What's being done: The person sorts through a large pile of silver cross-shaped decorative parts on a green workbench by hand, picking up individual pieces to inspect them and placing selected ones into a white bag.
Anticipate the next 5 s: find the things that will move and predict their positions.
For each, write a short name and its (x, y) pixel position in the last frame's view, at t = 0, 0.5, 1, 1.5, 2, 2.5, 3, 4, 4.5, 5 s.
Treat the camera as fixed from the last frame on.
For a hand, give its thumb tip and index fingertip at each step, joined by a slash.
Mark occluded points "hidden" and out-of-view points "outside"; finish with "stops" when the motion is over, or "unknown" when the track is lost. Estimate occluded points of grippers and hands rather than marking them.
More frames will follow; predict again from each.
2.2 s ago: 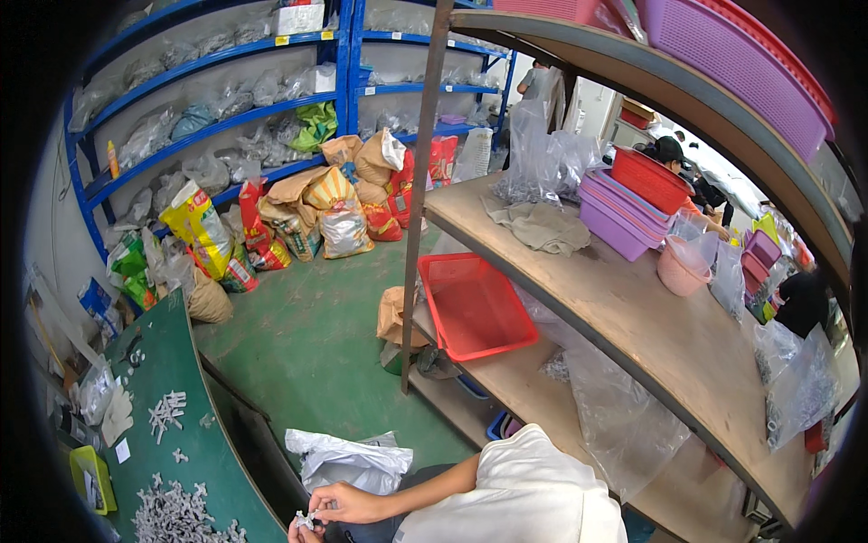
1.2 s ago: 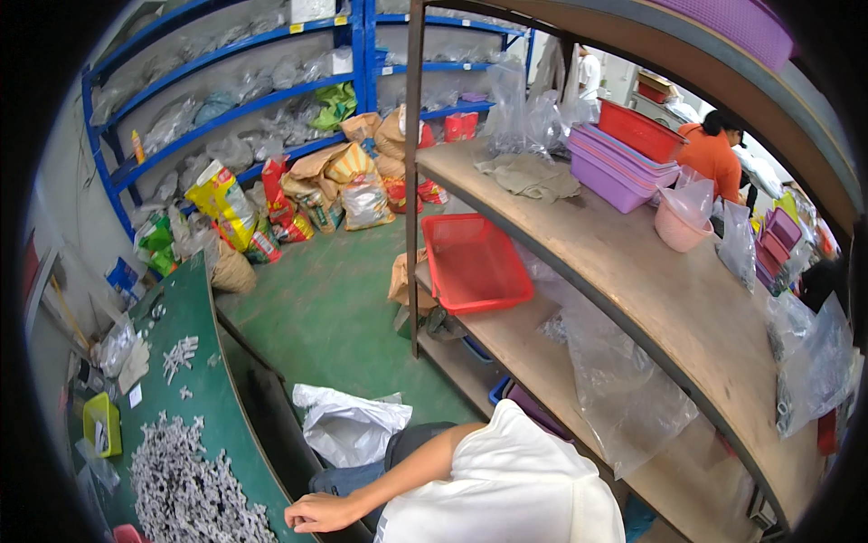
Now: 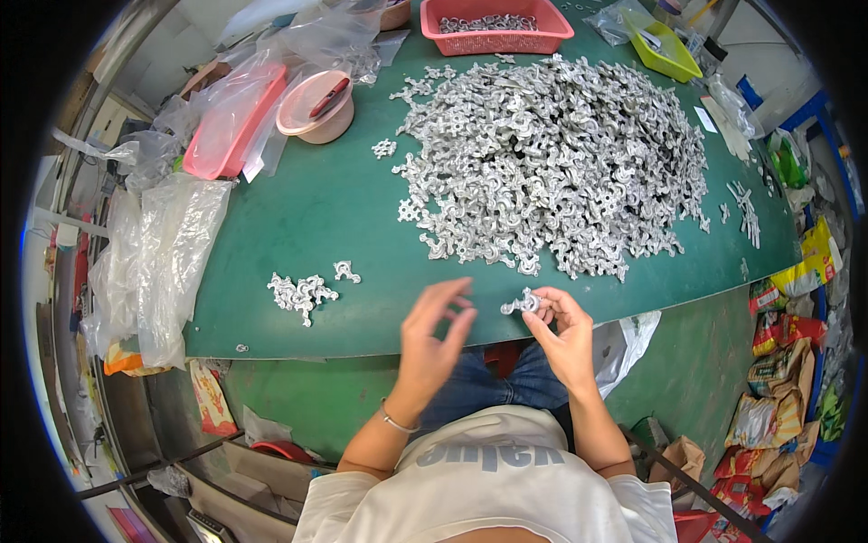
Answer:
silver cross-shaped part: (522, 304) (536, 337) (536, 339) (340, 287) (330, 288) stops
silver cross-shaped part: (528, 263) (528, 263) (528, 263) (528, 263) (515, 305) (528, 321) (533, 323) stops
left hand: (467, 312)/(469, 286) (533, 366)/(527, 314) (536, 368)/(529, 310) (337, 286)/(328, 281) (472, 316)/(467, 279) (510, 339)/(514, 313) (512, 344)/(516, 318) (517, 352)/(515, 325) (518, 358)/(514, 330) (518, 364)/(515, 336)
right hand: (525, 316)/(533, 294) (545, 342)/(546, 319) (545, 343)/(543, 321) (531, 279)/(546, 260) (519, 324)/(529, 291) (539, 339)/(539, 301) (545, 340)/(540, 304) (549, 335)/(535, 304) (548, 336)/(531, 305) (548, 342)/(533, 309)

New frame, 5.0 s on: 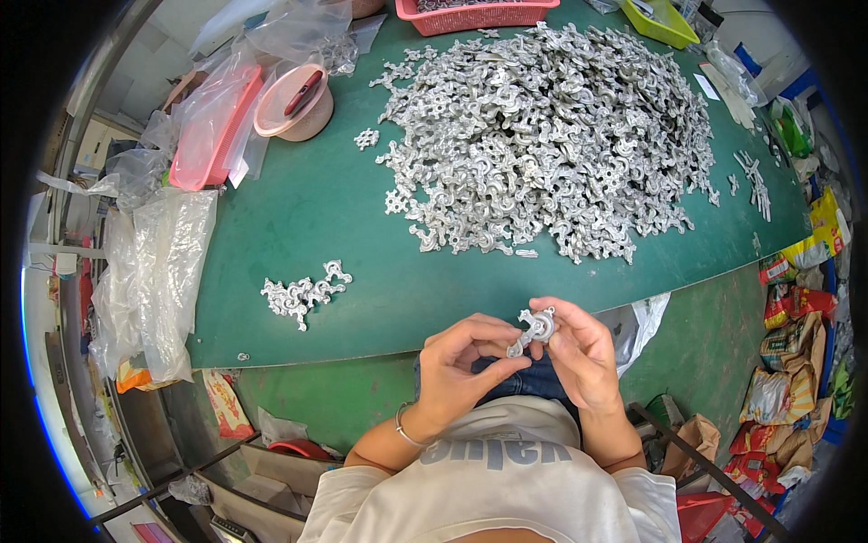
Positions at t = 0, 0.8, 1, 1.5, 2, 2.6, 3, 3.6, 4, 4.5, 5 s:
silver cross-shaped part: (534, 329) (534, 330) (534, 330) (302, 300) (302, 292) stops
small silver metal sliver: (525, 252) (525, 252) (525, 252) (525, 253) (498, 304) hidden hidden hidden hidden hidden hidden
silver cross-shaped part: hidden hidden hidden hidden hidden hidden hidden (521, 213) (518, 238) (513, 276) (507, 299)
left hand: (521, 363)/(515, 334) (521, 364)/(515, 335) (516, 358)/(512, 333) (315, 313)/(303, 302) (490, 309)/(493, 288) (501, 150)/(504, 115) (456, 241)/(452, 207) (473, 291)/(469, 259) (471, 297)/(468, 267) (490, 300)/(486, 265) (481, 301)/(486, 282)
right hand: (551, 339)/(533, 302) (550, 343)/(533, 303) (548, 342)/(532, 303) (541, 263)/(543, 250) (506, 301)/(497, 296) (538, 284)/(535, 272) (511, 227)/(517, 196) (517, 222)/(519, 202) (526, 247)/(523, 229) (526, 281)/(521, 268) (529, 316)/(522, 289)

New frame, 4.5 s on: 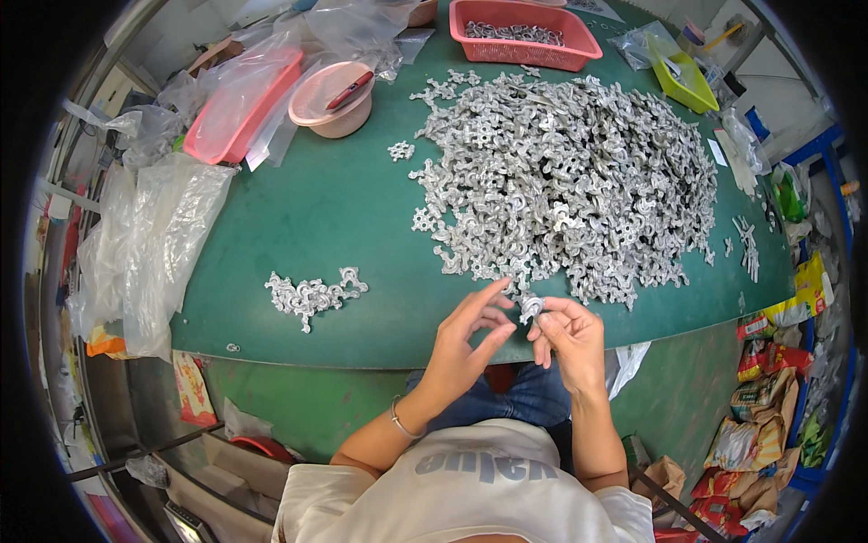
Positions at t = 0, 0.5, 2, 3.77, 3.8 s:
silver cross-shaped part: (530, 308) (530, 329) (530, 344) (475, 323) (473, 322)
left hand: (509, 328)/(511, 295) (507, 329)/(513, 312) (514, 349)/(517, 333) (462, 338)/(461, 316) (462, 338)/(461, 315)
right hand: (543, 314)/(538, 302) (547, 347)/(544, 322) (550, 353)/(553, 345) (493, 341)/(497, 327) (493, 340)/(497, 327)

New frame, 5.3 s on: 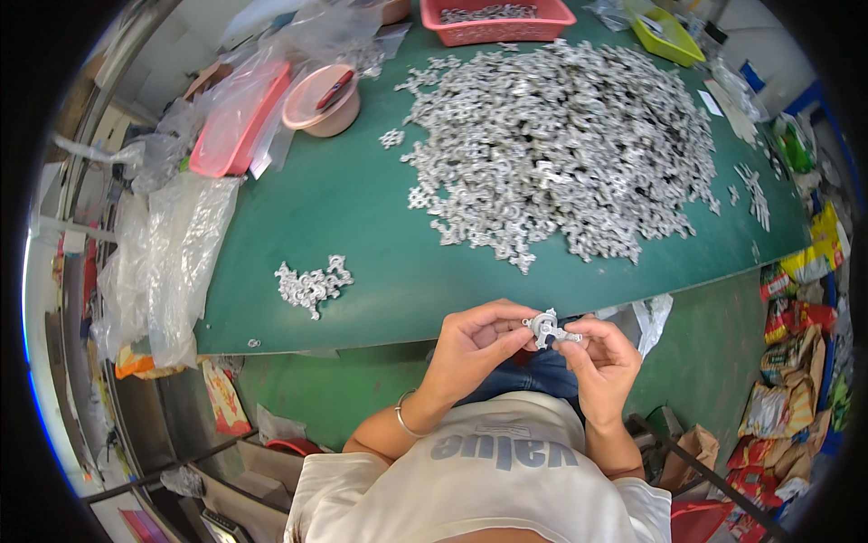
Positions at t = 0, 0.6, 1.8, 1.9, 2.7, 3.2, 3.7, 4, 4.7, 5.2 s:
silver cross-shaped part: (547, 329) (626, 364) (618, 316) (627, 315) (651, 318) (656, 320) (630, 324) (593, 325) (368, 272) (335, 269)
silver cross-shaped part: (522, 259) (522, 259) (522, 259) (522, 259) (522, 259) (522, 259) (522, 259) (522, 259) (522, 259) (501, 284)
white plastic bag: (643, 320) (643, 320) (617, 343) (621, 338) (633, 319) (649, 321) stops
left hand: (526, 333)/(538, 313) (611, 366)/(622, 352) (599, 322)/(601, 312) (608, 321)/(612, 310) (629, 329)/(635, 313) (630, 330)/(637, 319) (613, 329)/(620, 317) (572, 317)/(578, 318) (361, 279)/(360, 274) (479, 318)/(477, 293)
right hand: (561, 344)/(567, 325) (645, 371)/(652, 354) (634, 367)/(640, 370) (640, 362)/(645, 365) (621, 337)/(638, 343) (651, 336)/(667, 349) (651, 322)/(631, 328) (620, 320)/(602, 338) (538, 276)/(548, 260) (510, 300)/(511, 277)

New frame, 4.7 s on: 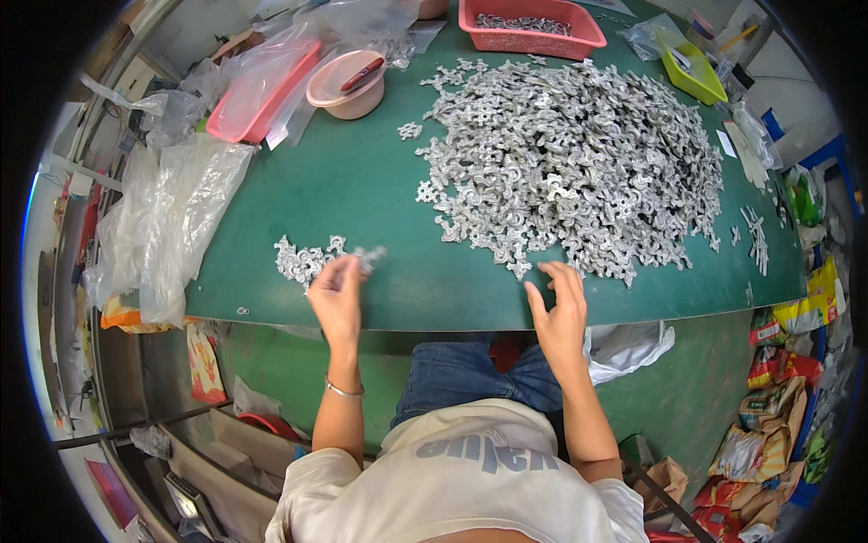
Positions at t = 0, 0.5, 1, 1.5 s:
silver cross-shaped part: (366, 258) (334, 250) stops
silver cross-shaped part: (519, 269) (495, 288) (495, 310) (509, 322)
left hand: (358, 263)/(358, 258) (469, 318)/(469, 293) (479, 318)/(485, 297) (484, 332)/(490, 307)
right hand: (532, 286)/(544, 271) (501, 305)/(506, 282) (512, 317)/(514, 300) (525, 331)/(530, 318)

